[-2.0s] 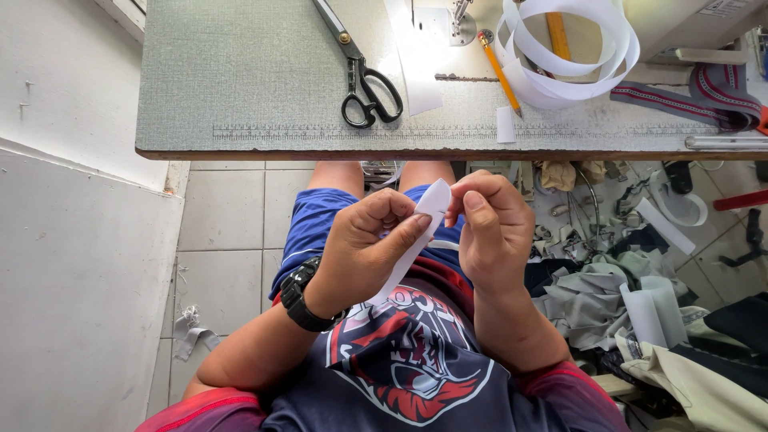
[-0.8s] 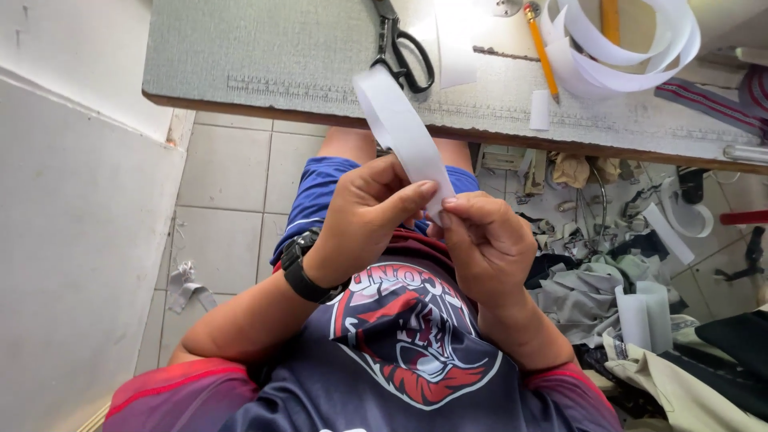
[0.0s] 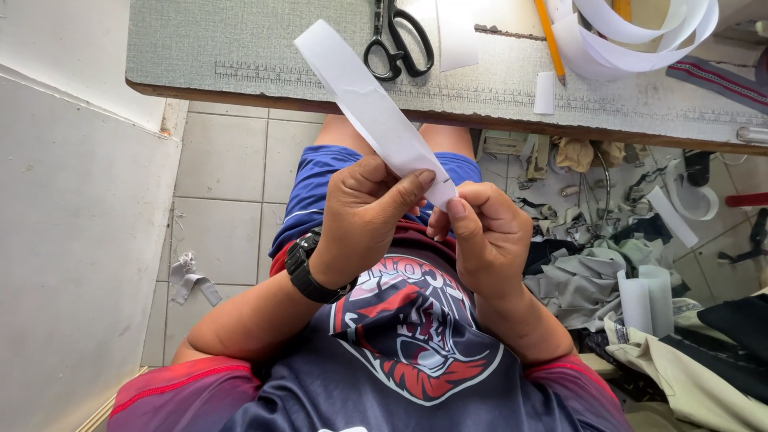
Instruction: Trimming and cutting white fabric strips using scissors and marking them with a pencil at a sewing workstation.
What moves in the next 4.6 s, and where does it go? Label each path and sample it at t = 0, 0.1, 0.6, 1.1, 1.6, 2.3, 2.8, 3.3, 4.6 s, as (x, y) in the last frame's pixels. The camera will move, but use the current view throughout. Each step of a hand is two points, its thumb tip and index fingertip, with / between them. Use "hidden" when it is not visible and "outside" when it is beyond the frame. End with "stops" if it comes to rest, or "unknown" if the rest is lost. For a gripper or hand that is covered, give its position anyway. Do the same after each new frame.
white fabric strip with rounded end: (374, 114) (381, 117) (374, 115) (380, 133) (383, 138) (379, 136) (380, 136) (375, 136) (379, 127)
right hand: (456, 202)/(443, 210) (447, 212)/(441, 208) (449, 205)/(438, 208) (465, 202)/(443, 202) (462, 202)/(444, 200) (459, 202)/(443, 204) (454, 205)/(442, 206) (453, 205)/(445, 208) (480, 186)/(459, 190)

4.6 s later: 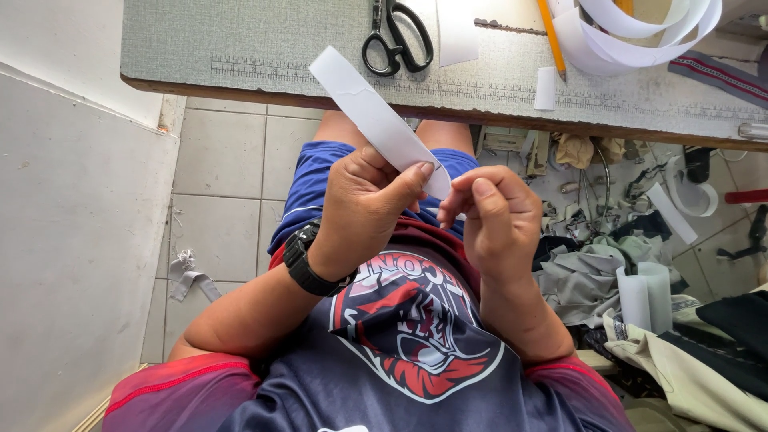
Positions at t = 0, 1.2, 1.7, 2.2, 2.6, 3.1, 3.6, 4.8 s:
white fabric strip with rounded end: (378, 122) (280, 114) (309, 115) (352, 136) (353, 134) (364, 143) (370, 151) (543, 201)
yellow pencil with eraser: (552, 37) outside (533, 8) (567, 169) (520, 199) (515, 190) (508, 188) (528, 26)
left hand: (426, 169)/(422, 169) (354, 165)/(346, 131) (355, 158)/(357, 159) (395, 213)/(393, 207) (411, 215)/(410, 199) (416, 226)/(415, 207) (411, 232)/(414, 207) (539, 277)/(505, 160)
right hand: (480, 182)/(458, 187) (493, 20)/(507, 6) (549, 41)/(542, 26) (567, 129)/(491, 144) (469, 202)/(462, 174) (468, 205)/(454, 200) (467, 205)/(451, 204) (542, 55)/(536, 59)

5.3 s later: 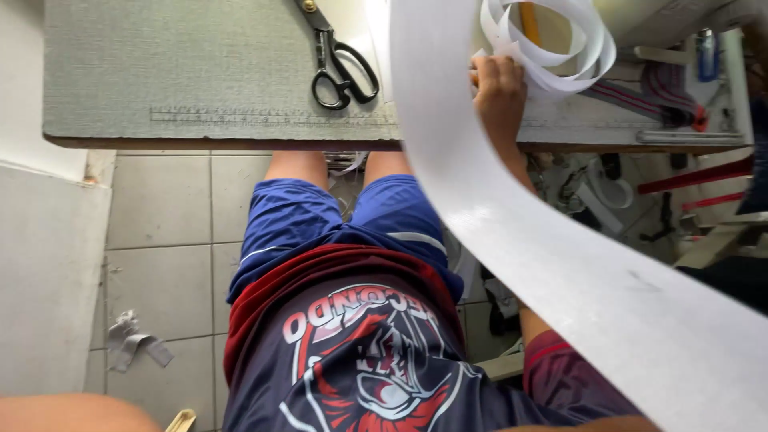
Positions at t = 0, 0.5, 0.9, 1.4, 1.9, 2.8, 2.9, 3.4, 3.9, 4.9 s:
white fabric strip with rounded end: (400, 198) (334, 176) (290, 162) (238, 158) (221, 140) (210, 143) (204, 140) (216, 146) (227, 142) (245, 134)
black-handled scissors: (328, 46) (328, 46) (328, 46) (315, 53) (368, 254) (360, 250) (361, 249) (366, 252) (373, 254) (387, 253)
yellow pencil with eraser: (453, 57) (455, 48) (454, 73) stops
right hand: (479, 75)/(477, 71) (466, 59)/(483, 35) (354, 91)/(354, 76) (332, 92)/(325, 56) (390, 355)/(365, 259) (373, 350)/(355, 255) (371, 350)/(355, 255) (371, 349)/(358, 260) (382, 344)/(370, 256) (401, 340)/(395, 248)

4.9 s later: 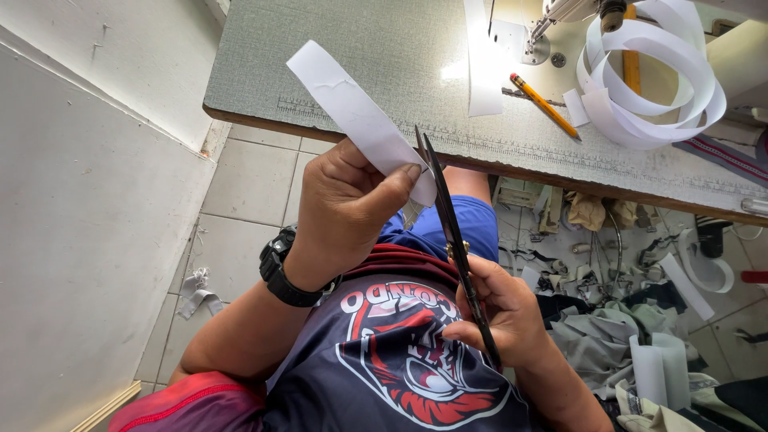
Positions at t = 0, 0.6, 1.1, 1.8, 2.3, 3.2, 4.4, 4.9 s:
white fabric strip with rounded end: (362, 121) (370, 122) (374, 126) (362, 133) (347, 160) (368, 151) (427, 244) (435, 235)
black-handled scissors: (456, 244) (459, 247) (463, 252) (460, 240) (464, 113) (463, 78) stops
left hand: (413, 171)/(413, 174) (416, 176)/(415, 179) (418, 179)/(415, 184) (402, 181)/(404, 185) (379, 197)/(383, 196) (405, 170)/(403, 160) (448, 233)/(457, 255) (449, 227)/(449, 257)
right hand: (446, 337)/(457, 253) (453, 336)/(465, 260) (458, 340)/(463, 263) (452, 317)/(463, 255) (446, 166)/(457, 110) (462, 178)/(418, 194) (472, 220)/(471, 208) (468, 211)/(463, 214)

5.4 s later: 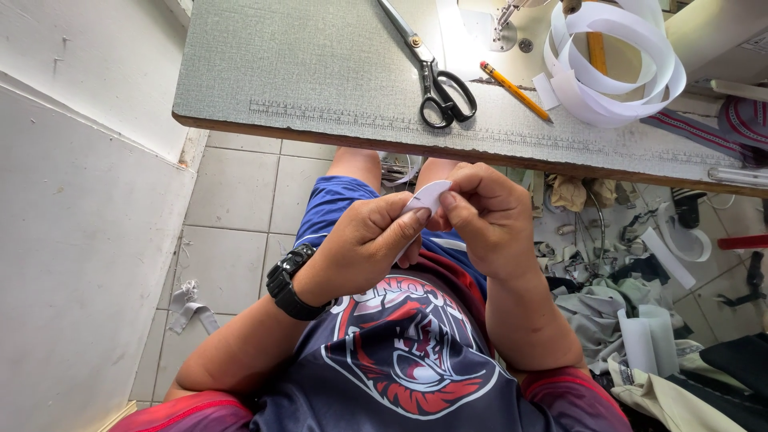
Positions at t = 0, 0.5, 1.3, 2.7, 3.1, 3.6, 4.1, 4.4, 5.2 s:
white fabric strip with rounded end: (416, 216) (388, 226) (334, 260) (360, 209) stops
black-handled scissors: (428, 65) (424, 58) (432, 211) (410, 243) (411, 246) (412, 248) (414, 249) (415, 248) (424, 253)
left hand: (425, 208)/(422, 243) (404, 204)/(411, 223) (372, 185)/(378, 212) (376, 203)/(379, 223) (386, 203)/(337, 227) (384, 205)/(332, 225) (385, 205)/(332, 224) (388, 205)/(335, 226) (383, 215)/(341, 228)
right hand: (439, 196)/(437, 202) (439, 102)/(444, 81) (436, 299)/(432, 238) (434, 343)/(420, 276) (441, 341)/(421, 278) (443, 343)/(421, 282) (443, 342)/(422, 283) (442, 343)/(422, 280) (442, 340)/(433, 284)

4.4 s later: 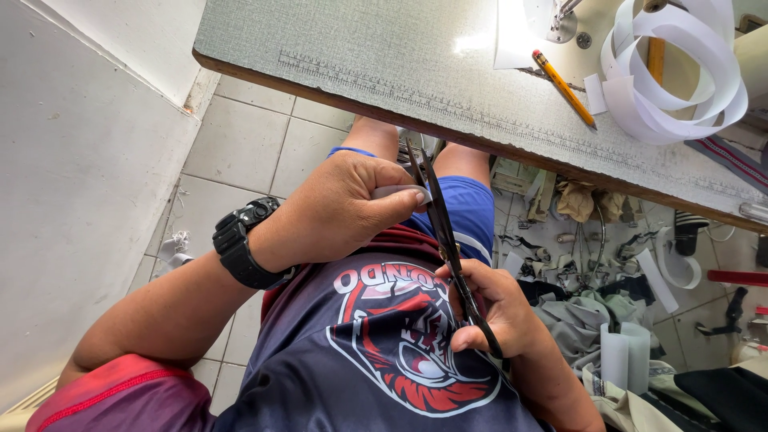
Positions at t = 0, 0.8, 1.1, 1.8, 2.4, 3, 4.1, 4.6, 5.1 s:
white fabric strip with rounded end: (394, 193) (398, 195) (397, 197) (394, 196) (396, 194) (395, 194) (442, 160) (426, 118) (423, 106)
black-handled scissors: (449, 246) (454, 251) (456, 257) (458, 259) (460, 258) (466, 260) (473, 71) (491, 16) (491, 16)
left hand: (426, 194)/(367, 208) (418, 204)/(372, 212) (413, 210)/(380, 225) (409, 215)/(363, 222) (407, 213)/(359, 211) (410, 213)/(359, 210) (429, 173)/(477, 139) (419, 127)/(419, 109) (417, 117)/(415, 105)
right hand: (457, 347)/(440, 276) (454, 341)/(449, 281) (462, 346)/(455, 285) (466, 348)/(460, 287) (472, 347)/(463, 289) (481, 349)/(468, 285) (457, 128)/(471, 75) (449, 98)/(446, 84) (567, 101)/(570, 98)

